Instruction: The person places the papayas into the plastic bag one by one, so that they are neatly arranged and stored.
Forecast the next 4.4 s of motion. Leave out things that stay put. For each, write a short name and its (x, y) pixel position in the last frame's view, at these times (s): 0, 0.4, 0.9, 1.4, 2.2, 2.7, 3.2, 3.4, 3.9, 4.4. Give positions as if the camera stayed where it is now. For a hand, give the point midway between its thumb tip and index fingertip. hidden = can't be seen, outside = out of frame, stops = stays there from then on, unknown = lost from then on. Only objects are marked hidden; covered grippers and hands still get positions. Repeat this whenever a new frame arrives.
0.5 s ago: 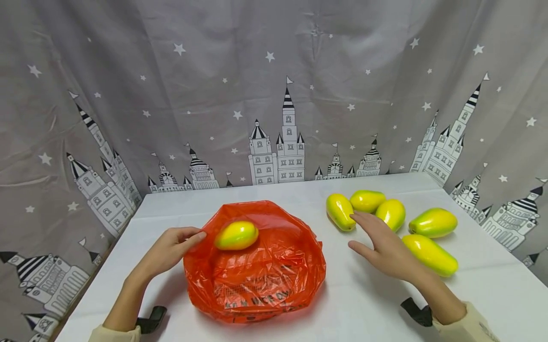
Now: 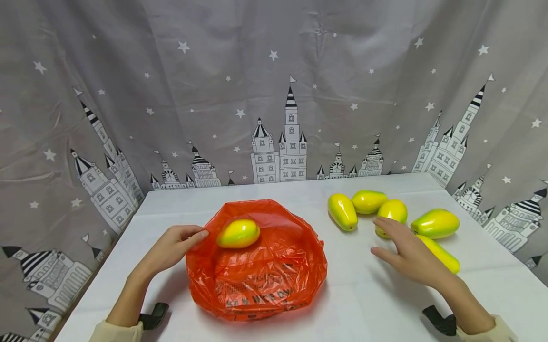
yellow-green papaya: (435, 254) (435, 254) (435, 254) (428, 252) (427, 253) (428, 253) (425, 251) (424, 248) (412, 242) (389, 244)
right hand: (362, 235) (384, 238) (397, 240) (404, 245) (407, 248) (407, 248) (406, 245) (406, 240) (396, 235) (375, 238)

